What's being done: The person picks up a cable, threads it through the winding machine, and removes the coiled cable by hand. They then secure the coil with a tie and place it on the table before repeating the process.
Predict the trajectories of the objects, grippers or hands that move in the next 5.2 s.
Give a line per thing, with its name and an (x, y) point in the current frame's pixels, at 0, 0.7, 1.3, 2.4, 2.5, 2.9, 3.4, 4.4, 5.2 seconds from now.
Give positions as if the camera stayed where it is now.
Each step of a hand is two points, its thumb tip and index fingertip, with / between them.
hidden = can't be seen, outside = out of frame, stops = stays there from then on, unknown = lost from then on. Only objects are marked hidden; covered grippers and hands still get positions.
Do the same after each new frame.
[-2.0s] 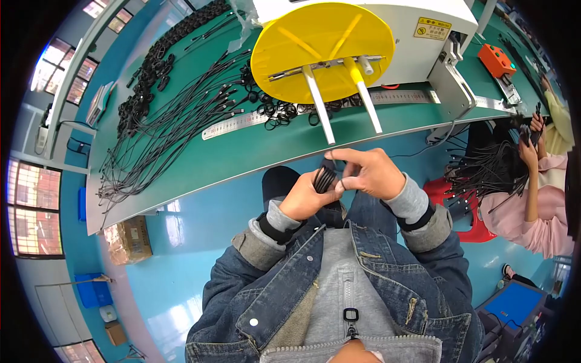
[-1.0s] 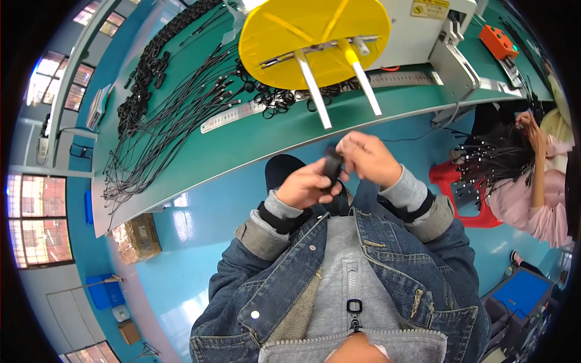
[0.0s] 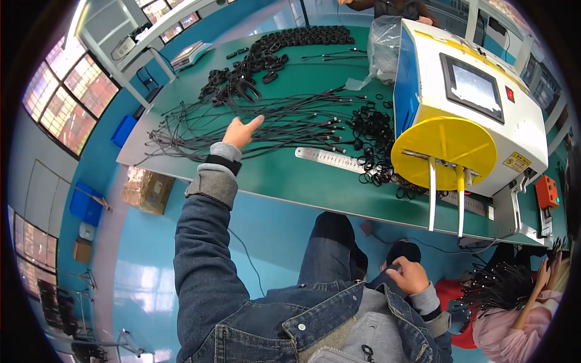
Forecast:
black cable: hidden (277, 92) (476, 222) (481, 176) (490, 181) (486, 192) (503, 201) (486, 215) (421, 256)
left hand: (262, 130)/(252, 122) (284, 105)/(285, 97) (469, 227)/(471, 221) (473, 179)/(476, 170) (474, 187)/(477, 176) (467, 203)/(471, 190) (492, 212)/(507, 198) (484, 224)/(488, 202) (437, 243)/(430, 253)
right hand: (387, 273)/(395, 266) (421, 269)/(427, 261) (502, 241)/(516, 232) (487, 226)/(488, 224) (481, 235)/(482, 233) (466, 246)/(466, 244) (485, 234)/(487, 231) (475, 221)/(500, 202) (428, 247)/(436, 241)

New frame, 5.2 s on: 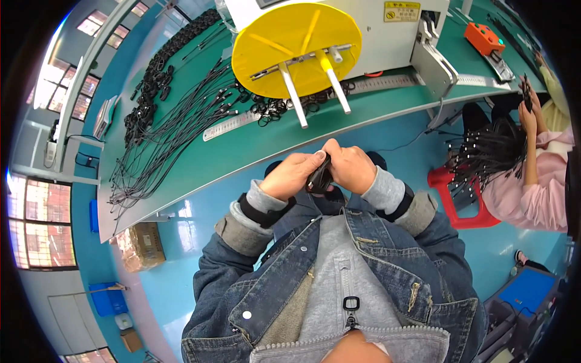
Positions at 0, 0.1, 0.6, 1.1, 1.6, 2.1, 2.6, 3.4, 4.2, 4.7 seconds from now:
black cable: (320, 175) (319, 176) (328, 177) (324, 183) (316, 185) (312, 177) (282, 135) (320, 152) (306, 164) (284, 191)
black elastic tie: hidden hidden hidden hidden hidden hidden (313, 106) (330, 142) hidden hidden
left hand: (321, 153)/(329, 166) (325, 155)/(327, 170) (342, 179)/(334, 192) (333, 194)/(331, 199) (320, 197)/(321, 194) (322, 192)/(321, 191) (307, 140)/(303, 134) (331, 162)/(323, 150) (324, 177)/(319, 156) (294, 202)/(292, 195)
right hand: (328, 161)/(331, 151) (330, 162)/(332, 153) (332, 170)/(334, 160) (325, 181)/(323, 173) (317, 181)/(315, 173) (320, 179)/(312, 167) (309, 114)/(312, 114) (331, 158)/(327, 131) (312, 157)/(318, 145) (268, 197)/(282, 184)

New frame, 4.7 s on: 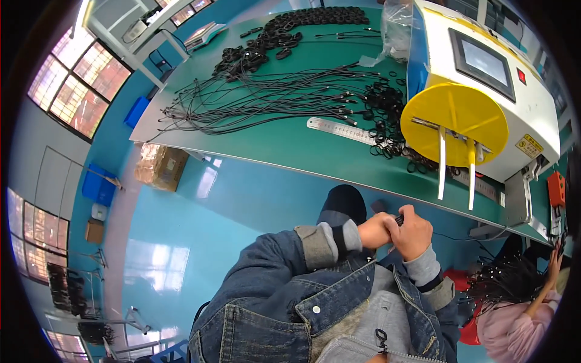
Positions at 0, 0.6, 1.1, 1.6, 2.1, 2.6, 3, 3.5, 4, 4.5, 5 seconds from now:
black cable: hidden hidden (270, 93) (251, 57) (226, 148) (455, 192) (479, 136) (473, 135) (490, 153) (489, 165) (503, 176)
left hand: (397, 233)/(398, 227) (280, 101)/(269, 97) (278, 98)/(272, 98) (251, 45)/(259, 48) (211, 145)/(220, 142) (432, 192)/(441, 181) (475, 138)/(475, 135) (471, 137)/(472, 133) (473, 153)/(475, 142) (466, 170)/(471, 157) (499, 196)/(514, 173)
right hand: (388, 218)/(404, 215) (408, 237)/(412, 237) (405, 246)/(410, 245) (416, 249)/(421, 247) (439, 267)/(484, 231) (504, 232)/(511, 223) (508, 169)/(512, 167) (504, 168)/(507, 168) (486, 222)/(485, 221) (474, 223)/(473, 223) (497, 201)/(503, 197)

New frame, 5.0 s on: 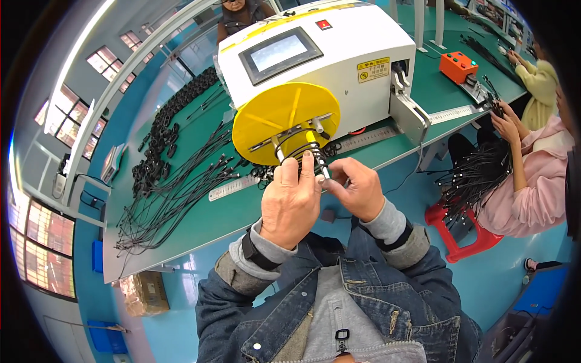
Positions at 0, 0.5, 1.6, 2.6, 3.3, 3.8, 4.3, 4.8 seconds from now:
black cable: (309, 158) (306, 158) (318, 215) (326, 227) (316, 232) (319, 233) (296, 230) (266, 207)
left hand: (314, 178)/(308, 149) (300, 171)/(276, 137) (320, 229)/(308, 219) (337, 217)/(344, 221) (323, 243)/(324, 244) (327, 245)/(324, 246) (304, 240)/(307, 239) (279, 208)/(279, 207)
right hand: (327, 177)/(334, 167) (312, 177)/(324, 122) (318, 216)/(323, 204) (327, 223)/(331, 216) (318, 231)/(315, 224) (319, 233)/(315, 228) (304, 215)/(299, 206) (295, 194)/(293, 189)

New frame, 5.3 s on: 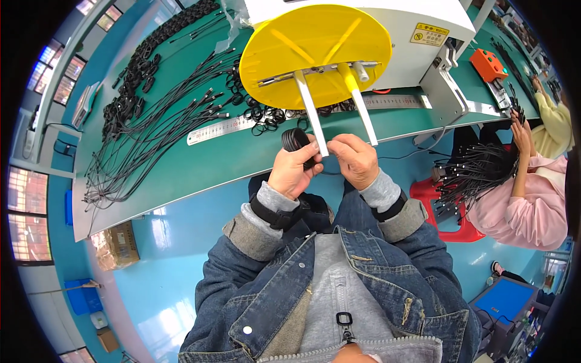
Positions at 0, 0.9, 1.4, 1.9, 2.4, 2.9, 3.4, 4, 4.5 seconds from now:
black cable: (296, 142) (323, 126) (342, 120) (314, 116) (350, 138) (337, 154) (339, 186) (344, 188) (333, 151)
black elastic tie: (326, 147) (347, 135) (381, 124) (373, 139) (372, 147) (364, 166) (355, 184) (346, 183) hidden
left hand: (314, 143)/(315, 142) (342, 131)/(339, 129) (336, 125)/(338, 107) (323, 114)/(320, 100) (369, 149)/(366, 138) (354, 158)/(355, 151) (349, 200)/(343, 186) (344, 184)/(362, 171) (330, 171)/(344, 156)
right hand: (337, 150)/(331, 144) (353, 131)/(354, 125) (384, 122)/(380, 123) (378, 132)/(373, 132) (378, 145)/(372, 146) (375, 194)/(365, 194) (357, 200)/(355, 167) (369, 180)/(362, 179) (340, 140)/(341, 142)

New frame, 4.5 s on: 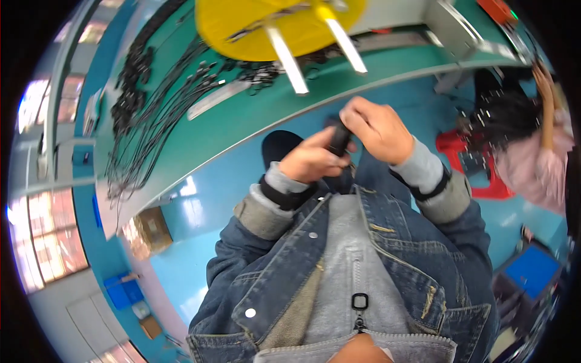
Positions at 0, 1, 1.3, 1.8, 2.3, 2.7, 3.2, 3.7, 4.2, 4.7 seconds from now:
black cable: (340, 138) (147, 150) (135, 153) stops
black cable: hidden hidden (160, 143) (202, 229) (327, 80) (327, 43) (336, 60) (338, 91) (383, 74) (379, 104)
left hand: (336, 164)/(355, 141) (146, 150)/(142, 150) (159, 144)/(156, 143) (196, 227)/(192, 219) (320, 102)/(316, 85) (318, 55)/(313, 44) (286, 98)/(275, 75) (292, 142)/(283, 109) (407, 133)/(422, 82) (373, 145)/(319, 49)
right hand: (346, 126)/(351, 127) (337, 216)/(344, 209) (338, 220)/(345, 213) (347, 240)/(367, 226) (418, 94)/(430, 75) (394, 52)/(401, 40) (425, 130)/(427, 125) (416, 153)/(417, 149) (416, 140)/(424, 133) (389, 121)/(415, 38)

